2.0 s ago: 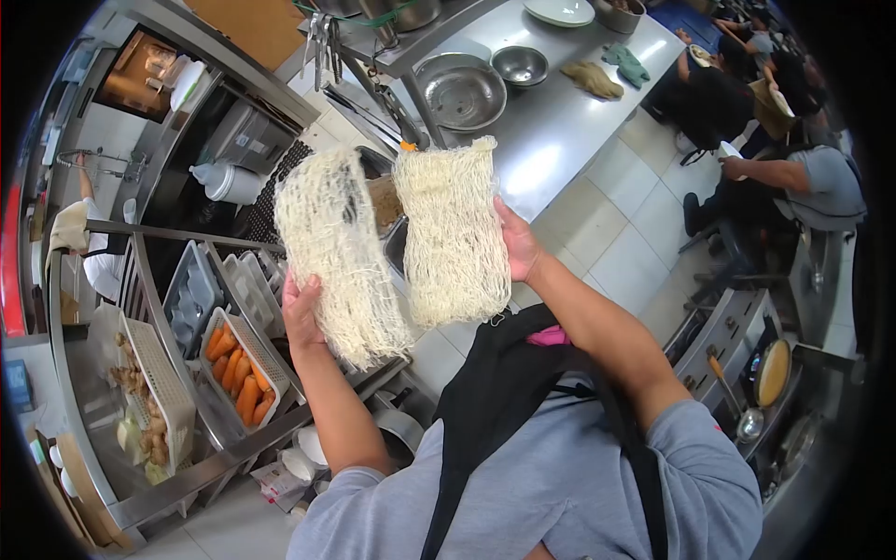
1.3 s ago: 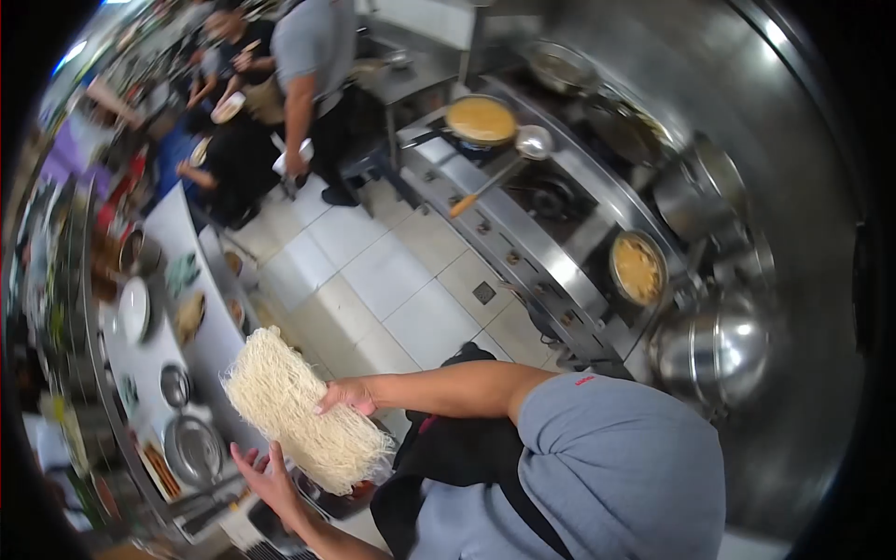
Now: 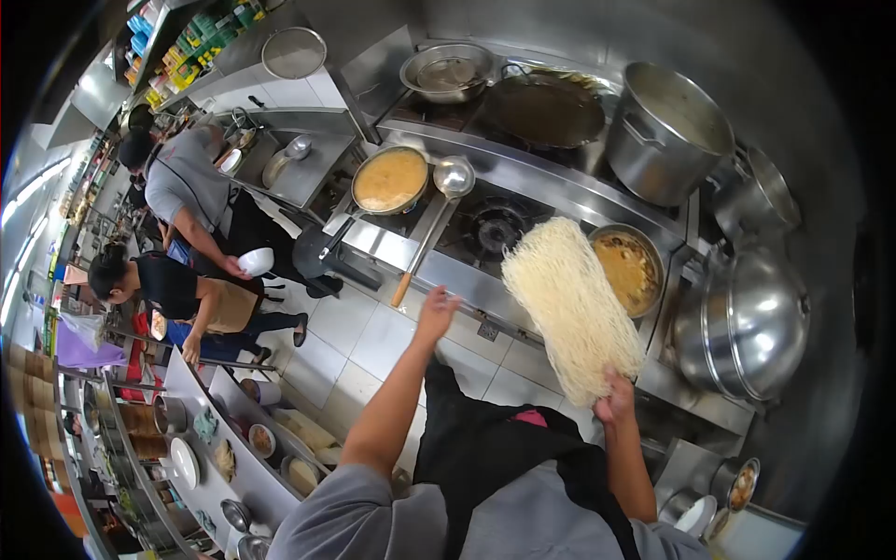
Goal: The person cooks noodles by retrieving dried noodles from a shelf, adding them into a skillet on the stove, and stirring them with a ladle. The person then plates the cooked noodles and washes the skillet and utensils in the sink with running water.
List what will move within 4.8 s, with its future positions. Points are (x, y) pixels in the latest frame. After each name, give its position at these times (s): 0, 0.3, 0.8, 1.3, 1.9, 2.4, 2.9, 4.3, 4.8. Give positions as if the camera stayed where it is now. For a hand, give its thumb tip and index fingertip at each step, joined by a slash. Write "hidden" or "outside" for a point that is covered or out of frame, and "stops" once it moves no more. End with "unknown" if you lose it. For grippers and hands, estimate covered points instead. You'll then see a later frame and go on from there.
dried white noodle bundle: (574, 308) (533, 275) (439, 191) (402, 171) (413, 174) (403, 170) (391, 188) (389, 188) (383, 196)
steel ladle with wooden handle: (430, 235) (437, 231) (353, 188) (302, 184) (318, 192) (328, 199) (344, 211) (337, 205) (345, 208)
left hand: (455, 299)/(445, 287) (422, 283)/(413, 274) (333, 239)/(338, 231) (290, 230)/(297, 225) (310, 235)/(314, 230) (317, 232)/(323, 228) (323, 243)/(326, 236) (311, 242)/(316, 236) (320, 245)/(323, 237)
right hand: (604, 368)/(603, 342) (559, 326)/(565, 306) (457, 200)/(470, 197) (417, 157)/(422, 159) (426, 164)/(439, 159) (416, 161)/(438, 143) (404, 180)/(431, 162) (400, 183)/(418, 166) (396, 187)/(410, 164)

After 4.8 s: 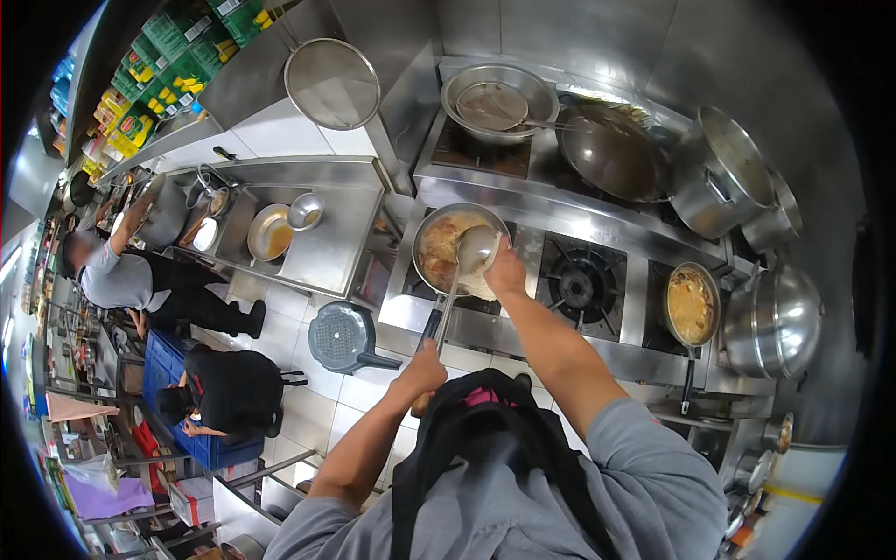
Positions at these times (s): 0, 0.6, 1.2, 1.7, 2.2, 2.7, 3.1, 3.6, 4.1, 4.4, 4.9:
dried white noodle bundle: (479, 280) (478, 279) (486, 275) (482, 276) (487, 269) (481, 275) (473, 277) (478, 271) (475, 263) stops
steel ladle with wooden handle: (448, 311) (443, 308) (446, 311) (456, 308) (399, 316) (443, 305) (443, 318) (444, 284) (413, 304) (417, 304) (430, 310)
left hand: (434, 367)/(427, 353) (428, 370)/(423, 358) (433, 371)/(430, 359) (457, 355)/(453, 347) (372, 368)/(371, 348) (440, 347)/(433, 353) (441, 361)/(434, 369) (440, 324)/(428, 321) (414, 351)/(401, 343) (419, 348)/(406, 340) (426, 347)/(428, 350)
right hand: (494, 268)/(506, 237) (493, 265)/(507, 235) (499, 258)/(510, 236) (496, 257)/(511, 235) (499, 243)/(506, 225) (498, 255)/(511, 234) (490, 251)/(503, 230) (487, 253)/(499, 233) (482, 256)/(489, 220) (490, 255)/(492, 241) (497, 261)/(499, 251)

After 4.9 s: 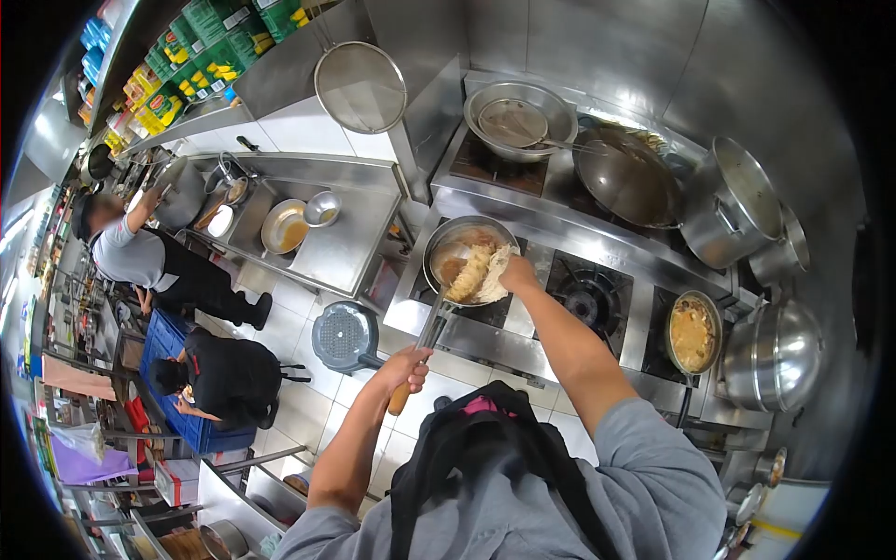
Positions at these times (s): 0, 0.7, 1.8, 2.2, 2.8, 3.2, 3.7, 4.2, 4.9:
steel ladle with wooden handle: (435, 315) (445, 306) (458, 303) (449, 314) (451, 314) (445, 315) (466, 315) (437, 327) (417, 315)
left hand: (429, 351)/(430, 354) (442, 358)/(439, 363) (437, 352)/(432, 327) (430, 370)/(426, 342) (440, 360)/(432, 336) (425, 367)/(421, 336) (452, 363)/(446, 345) (411, 377)/(411, 347) (409, 364)/(404, 337)
right hand: (505, 274)/(508, 265) (523, 288)/(529, 270) (559, 421)/(558, 423) (564, 420)/(561, 421) (565, 425)/(568, 427) stops

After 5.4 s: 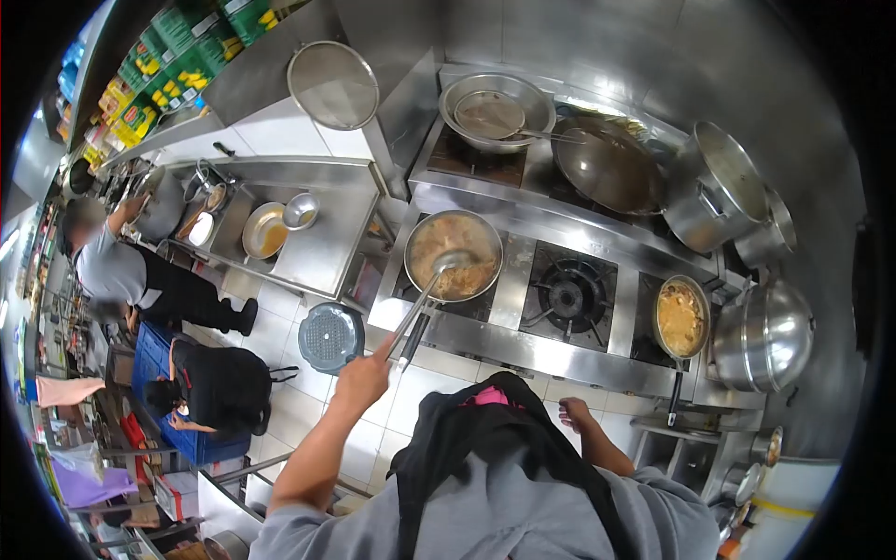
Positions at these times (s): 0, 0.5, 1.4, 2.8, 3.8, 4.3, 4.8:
steel ladle with wooden handle: (410, 316) (433, 299) (390, 318) (682, 338) (638, 415) (563, 554) outside
steel skillet with black handle: (680, 318) (680, 318) (680, 318) (679, 317) (649, 346) (542, 464) (459, 519)
left hand: (390, 366)/(389, 334) (404, 350)/(407, 320) (356, 361)/(364, 333) (653, 362)/(661, 347) (629, 454)/(622, 439) outside outside
right hand: (559, 403)/(558, 404) (546, 418)/(545, 418) (475, 404)/(475, 405) (681, 394)/(669, 397) (661, 449)/(666, 447) (613, 530)/(620, 522) (574, 546)/(578, 537)

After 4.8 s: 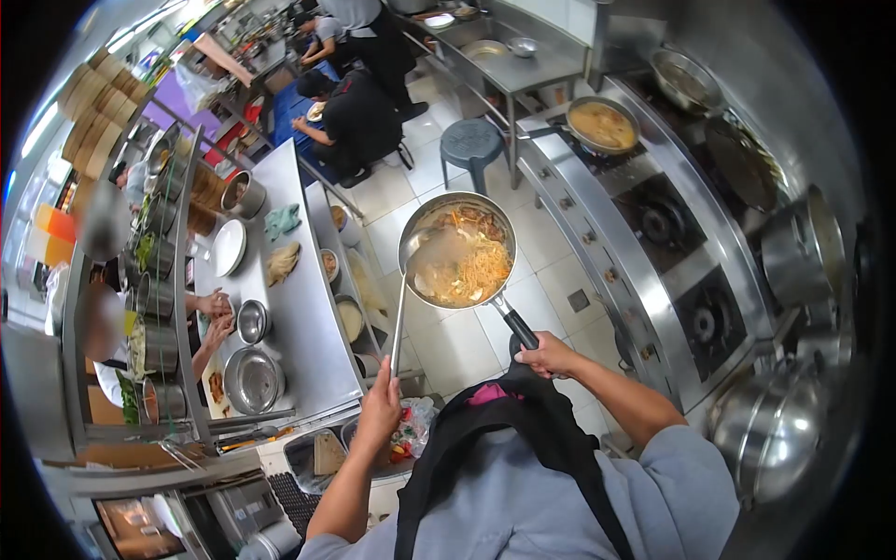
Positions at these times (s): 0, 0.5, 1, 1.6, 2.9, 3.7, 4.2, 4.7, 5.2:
steel ladle with wooden handle: (400, 316) (406, 291) (359, 272) (288, 235) (300, 174) (286, 175) (269, 195) (246, 211) (197, 236)
steel skillet with black handle: (458, 252) (397, 226) (348, 198) (306, 183) (294, 119) (279, 130) (259, 149) (246, 170) (225, 185)
left hand: (401, 384)/(395, 362) (420, 342)/(408, 330) (357, 330)/(347, 310) (289, 276)/(282, 262) (301, 181)/(304, 185) (282, 192)/(291, 191) (268, 210)/(277, 212) (242, 228)/(252, 218) (196, 252)/(202, 239)
right hand: (516, 359)/(528, 354) (478, 312)/(485, 307) (434, 272)/(442, 268) (375, 233)/(383, 227) (348, 164)/(353, 160) (338, 168)/(345, 165) (326, 180)/(334, 175) (314, 193)/(320, 188) (286, 205)/(291, 199)

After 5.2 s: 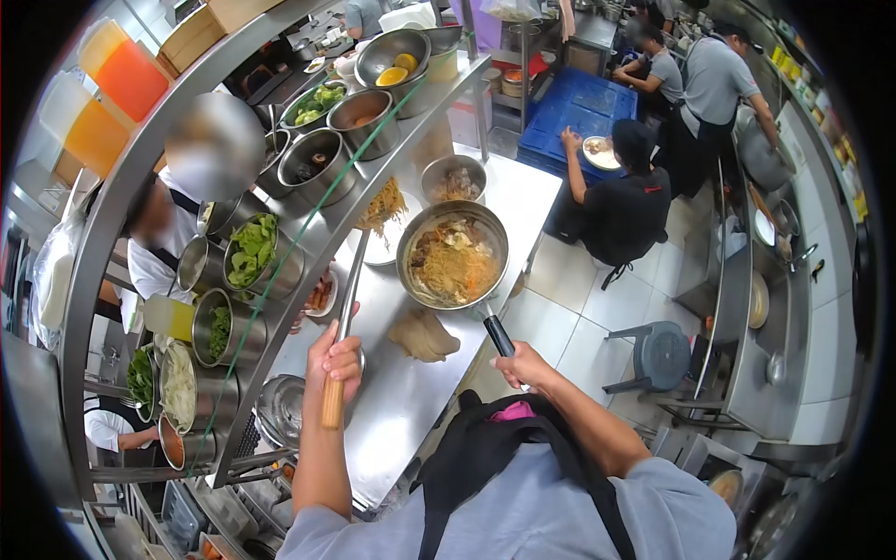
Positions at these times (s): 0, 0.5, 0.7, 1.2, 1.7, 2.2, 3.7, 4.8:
steel ladle with wooden handle: (351, 291) (365, 285) (361, 282) (358, 272) (443, 327) (479, 339) (358, 291) (360, 272)
steel skillet with black handle: (452, 256) (469, 263) (494, 268) (524, 278) (522, 274) (531, 273) (469, 244) (521, 263)
left hand: (334, 323)/(356, 307) (366, 303)/(370, 299) (366, 307)/(361, 295) (360, 311)/(349, 290) (415, 385)/(413, 359) (452, 398)/(452, 370) (339, 327)/(364, 311) (364, 327)/(352, 302)
right hand: (492, 364)/(504, 362) (511, 378)/(524, 378) (528, 385)/(539, 383) (547, 395)/(558, 394) (544, 393)/(556, 391) (548, 393)/(558, 391) (506, 364)/(517, 362) (546, 381)/(555, 379)

